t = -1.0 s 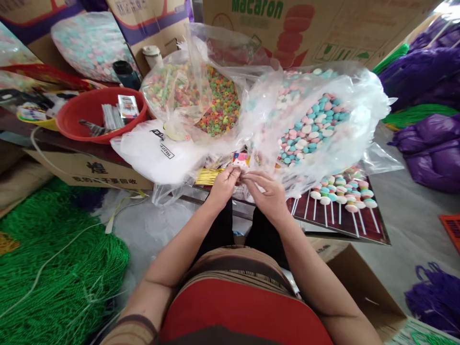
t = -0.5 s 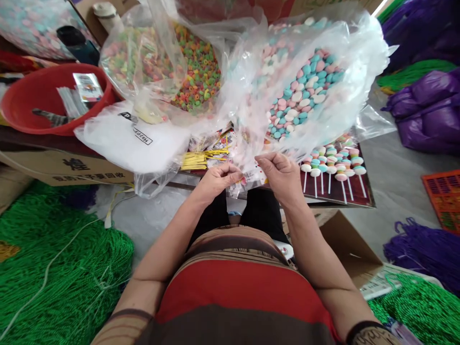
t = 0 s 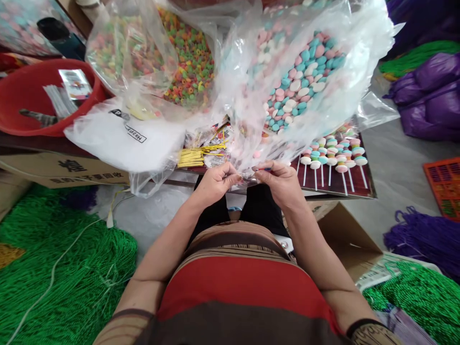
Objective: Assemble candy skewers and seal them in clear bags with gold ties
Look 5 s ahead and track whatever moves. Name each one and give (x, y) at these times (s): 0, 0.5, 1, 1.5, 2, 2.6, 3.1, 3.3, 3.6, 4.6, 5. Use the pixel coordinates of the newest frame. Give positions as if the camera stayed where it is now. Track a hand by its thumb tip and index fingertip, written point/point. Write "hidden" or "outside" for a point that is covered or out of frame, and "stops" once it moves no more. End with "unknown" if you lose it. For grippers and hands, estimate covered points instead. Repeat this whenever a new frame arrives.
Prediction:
small clear bag with colorful label: (247, 174) (248, 176) (251, 173) (250, 164) (247, 172) (247, 173) (251, 177) (250, 178) (250, 176) stops
pastel candy skewer: (359, 154) (359, 154) (359, 154) (361, 155) (317, 177) (286, 181) stops
left hand: (246, 175)/(235, 182) (247, 171)/(237, 183) (245, 164)/(238, 175) (245, 158)/(238, 164) (236, 162)/(237, 167) (233, 163)/(236, 170) (235, 169)/(239, 172) (235, 170)/(240, 173) (236, 170)/(239, 174) (236, 168)/(237, 173) (234, 166)/(235, 172)
right hand: (253, 171)/(254, 171) (262, 170)/(262, 185) (326, 163)/(312, 168) (369, 170)/(358, 172) (329, 189)/(328, 190) (310, 190)/(304, 192) (307, 194)/(301, 196) (312, 194)/(306, 196) (309, 189)/(307, 191) (311, 189)/(311, 191) (304, 192)/(306, 191)

